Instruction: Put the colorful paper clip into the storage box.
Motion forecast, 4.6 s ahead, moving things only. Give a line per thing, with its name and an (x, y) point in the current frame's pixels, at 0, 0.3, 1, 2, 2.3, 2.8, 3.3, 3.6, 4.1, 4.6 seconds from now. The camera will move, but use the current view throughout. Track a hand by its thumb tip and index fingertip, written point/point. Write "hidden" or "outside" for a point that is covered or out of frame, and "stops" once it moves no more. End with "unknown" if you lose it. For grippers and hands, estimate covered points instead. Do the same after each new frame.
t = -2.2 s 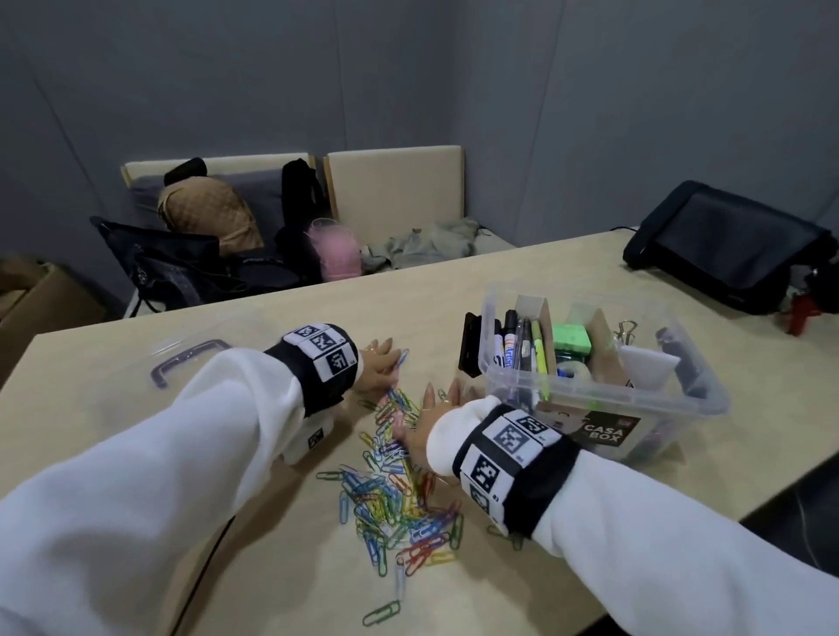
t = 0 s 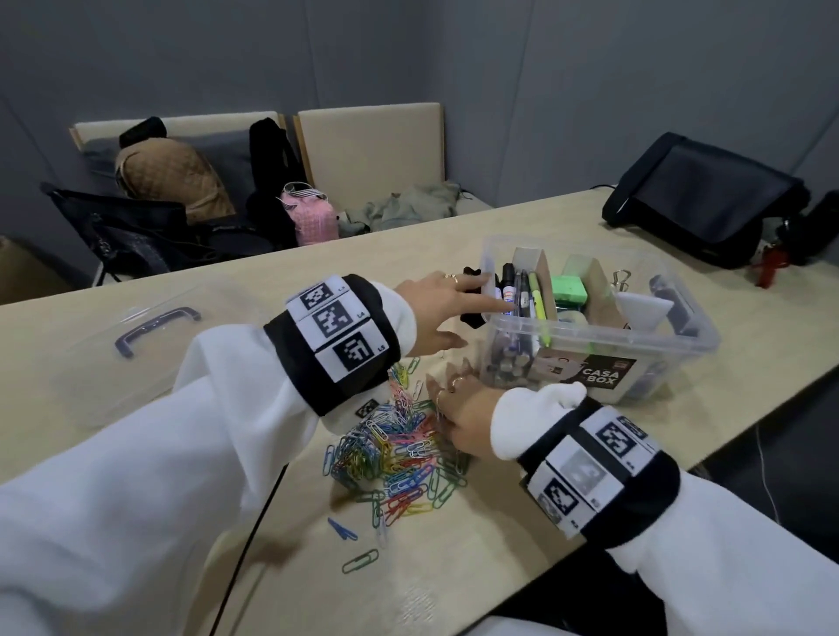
clear plastic storage box: (593, 325) (595, 321) (607, 305) (610, 334) stops
pile of colorful paper clips: (393, 452) (395, 449) (396, 442) (397, 450) (393, 449) (415, 458) stops
bunch of colorful paper clips: hidden hidden hidden hidden hidden (372, 386) (478, 295) (534, 276) (530, 279) (479, 288)
bunch of colorful paper clips: hidden hidden hidden hidden hidden (448, 397) (579, 288) (636, 306) (616, 308) (569, 312)
left hand: (458, 333)/(510, 300) (500, 328)/(503, 312) (533, 266)/(528, 264) (393, 381)/(392, 348) (357, 445)/(368, 389) (365, 393)/(372, 384) (471, 296)/(479, 283) (531, 276)/(536, 264) (524, 285)/(525, 275) (471, 292)/(472, 283)
right hand: (451, 416)/(433, 371) (439, 412)/(449, 360) (424, 409)/(450, 345) (452, 471)/(442, 396) (436, 441)/(442, 405) (452, 401)/(454, 401) (584, 298)/(588, 295) (644, 306)/(647, 308) (616, 323)/(616, 319) (567, 328)/(569, 326)

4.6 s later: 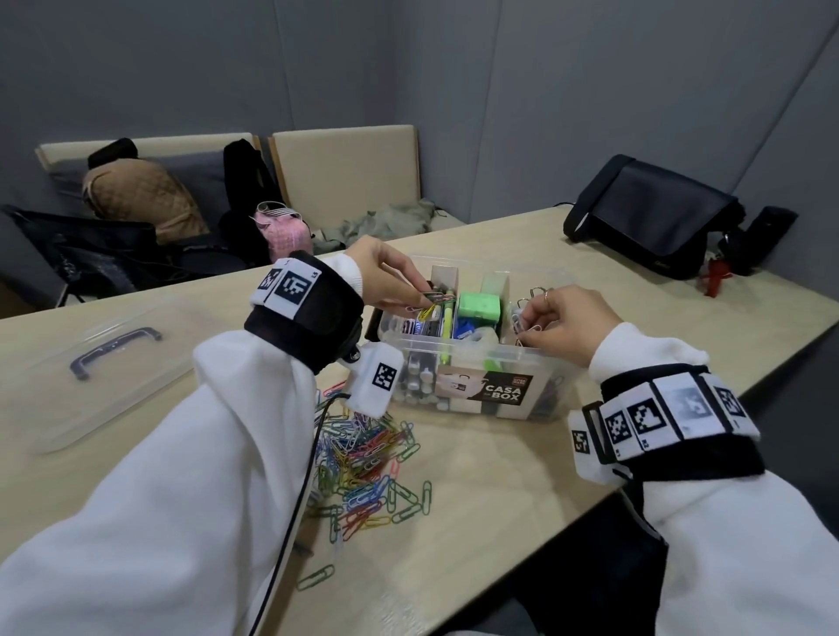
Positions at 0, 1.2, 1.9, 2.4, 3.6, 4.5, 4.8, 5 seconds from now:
bunch of colorful paper clips: (433, 302) (555, 321) hidden hidden hidden hidden hidden hidden
bunch of colorful paper clips: hidden hidden hidden hidden hidden (439, 335) (543, 317) (540, 336)
left hand: (425, 306)/(426, 298) (552, 332)/(551, 323) (545, 323)/(518, 328) (370, 325)/(360, 330) (342, 459)/(357, 441) (353, 438)/(348, 426) (356, 437)/(348, 425) (356, 431)/(348, 422)
right hand: (519, 338)/(519, 337) (568, 335)/(574, 330) (542, 298)/(564, 317) (406, 322)/(433, 342) (401, 437)/(389, 426) (456, 330)/(455, 329) (557, 313)/(558, 316) (551, 337)/(544, 340)

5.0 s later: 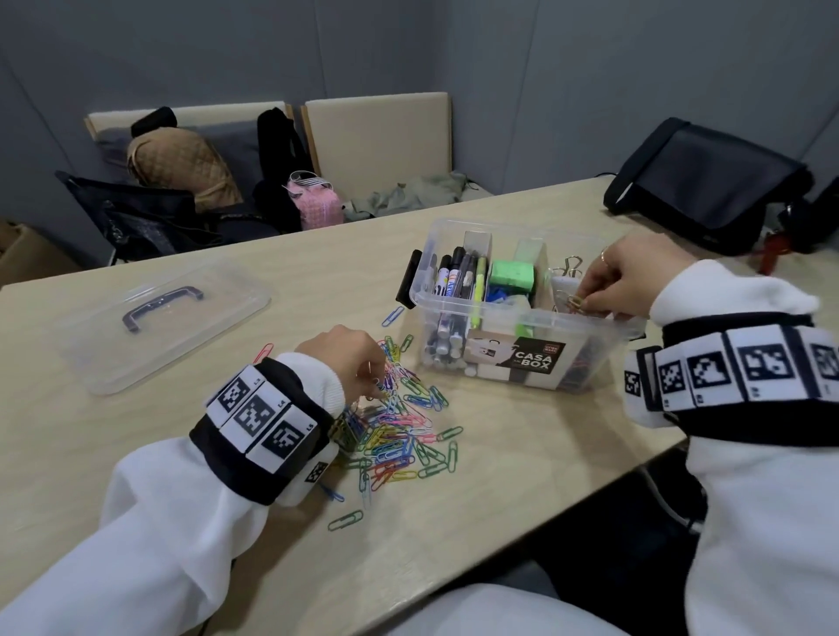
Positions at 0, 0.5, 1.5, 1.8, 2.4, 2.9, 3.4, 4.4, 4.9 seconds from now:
pile of colorful paper clips: (395, 426) (395, 426) (395, 426) (395, 426) (395, 426) (369, 408) (364, 417) (450, 452) (450, 452)
bunch of colorful paper clips: hidden (384, 379) (580, 289) hidden hidden hidden hidden hidden hidden
bunch of colorful paper clips: hidden hidden hidden hidden hidden hidden hidden (380, 302) (536, 248)
bunch of colorful paper clips: hidden hidden hidden hidden hidden hidden hidden (416, 350) (584, 258)
left hand: (385, 390)/(377, 381) (386, 380)/(382, 375) (588, 299)/(580, 285) (581, 287)/(573, 289) (372, 220)/(372, 234) (374, 324)/(381, 315) (386, 355)/(392, 343) (369, 295)/(383, 294) (526, 253)/(530, 241)
right hand: (587, 304)/(580, 306) (582, 307)/(574, 308) (585, 287)/(612, 288) (588, 288)/(609, 288) (408, 308)/(417, 309) (384, 448)/(360, 400) (395, 434)/(373, 401) (425, 354)/(413, 350) (580, 265)/(583, 254)

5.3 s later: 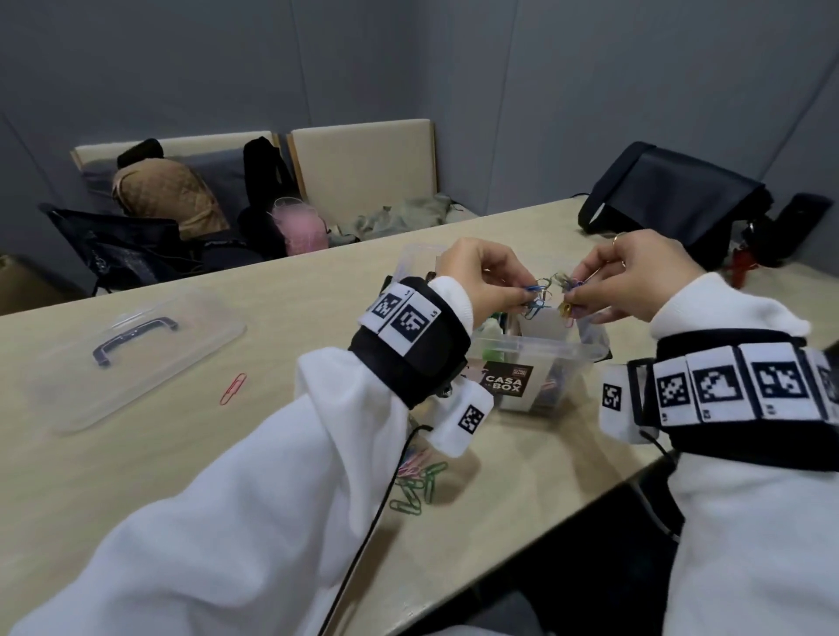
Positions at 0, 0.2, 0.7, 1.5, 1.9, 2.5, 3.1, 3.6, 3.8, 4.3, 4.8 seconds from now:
pile of colorful paper clips: (416, 481) (416, 481) (416, 481) (416, 481) (416, 481) (360, 472) (364, 477) (371, 485) stops
bunch of colorful paper clips: (566, 294) (574, 304) (570, 313) hidden hidden hidden hidden hidden hidden hidden hidden
bunch of colorful paper clips: hidden hidden hidden hidden hidden hidden (355, 449) (348, 417) (344, 418) (349, 411) (369, 396)
bunch of colorful paper clips: hidden hidden hidden hidden hidden hidden hidden hidden hidden (378, 458) (428, 357)
left hand: (528, 302)/(528, 292) (540, 314)/(535, 306) (550, 311)/(537, 309) (398, 262)/(377, 310) (341, 384)/(308, 383) (348, 491)/(348, 443) (344, 461)/(352, 448) (335, 434)/(334, 420) (331, 434)/(328, 419) (335, 427)/(331, 410) (357, 415)/(355, 395)
right hand: (566, 299)/(573, 291) (574, 296)/(582, 295) (567, 290)/(570, 294) (539, 312)/(551, 307) (373, 377)/(421, 378) (388, 509)/(420, 448) (392, 442)/(384, 436) (362, 483)/(405, 437) (370, 504)/(383, 438) (395, 444)/(383, 443) (431, 360)/(425, 351)

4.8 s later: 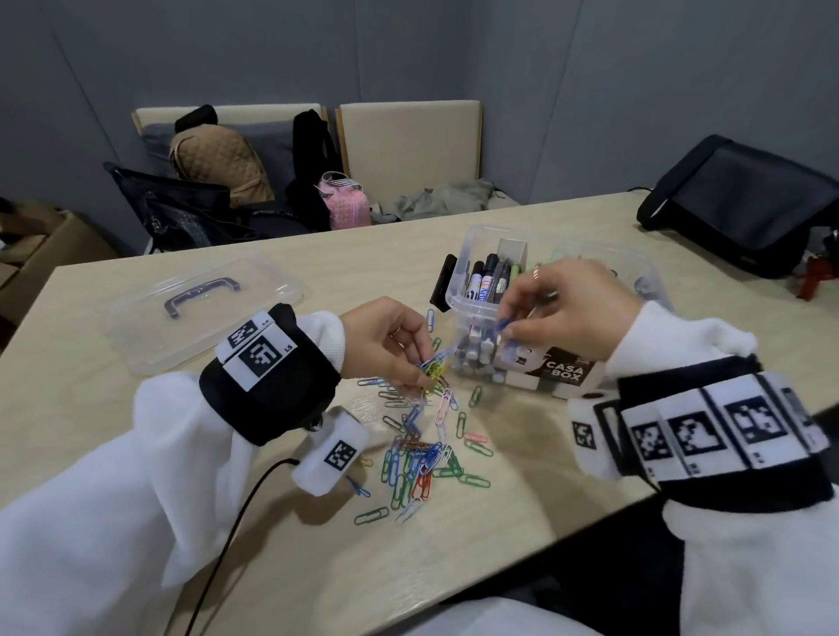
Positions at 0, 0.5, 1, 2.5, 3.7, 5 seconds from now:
bunch of colorful paper clips: (435, 368) (559, 333) (628, 256) hidden hidden hidden
bunch of colorful paper clips: (502, 334) (630, 310) hidden hidden hidden hidden
left hand: (423, 385)/(422, 366) (542, 348)/(543, 329) (616, 277)/(614, 257) (600, 271)/(575, 271) (418, 341)/(430, 319) (413, 372)/(434, 333)
right hand: (503, 338)/(501, 328) (637, 311)/(633, 304) (657, 293)/(658, 299) (632, 263)/(642, 278) (433, 424)/(471, 425) (458, 398)/(472, 397)

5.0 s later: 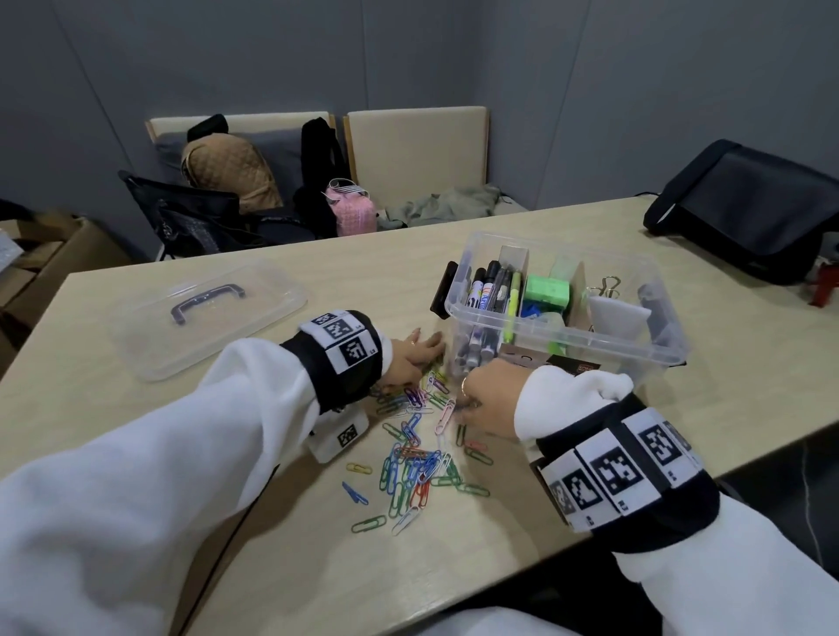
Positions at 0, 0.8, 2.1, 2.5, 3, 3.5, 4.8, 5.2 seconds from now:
bunch of colorful paper clips: hidden hidden (407, 414) (409, 400) (414, 377) (539, 263) hidden hidden
bunch of colorful paper clips: hidden hidden (453, 403) (456, 395) (467, 369) (616, 282) (633, 314) (627, 315)
left hand: (413, 379)/(435, 340) (396, 417)/(395, 370) (395, 414)/(410, 410) (394, 408)/(409, 401) (399, 388)/(412, 381) (510, 289)/(519, 277) (641, 260)/(615, 312) (632, 241)/(614, 310)
right hand: (456, 405)/(472, 405) (478, 425)/(471, 399) (460, 402)/(452, 398) (463, 394)/(453, 388) (464, 366)/(460, 364) (612, 291)/(620, 289) (636, 322)/(646, 328) (628, 320)/(629, 311)

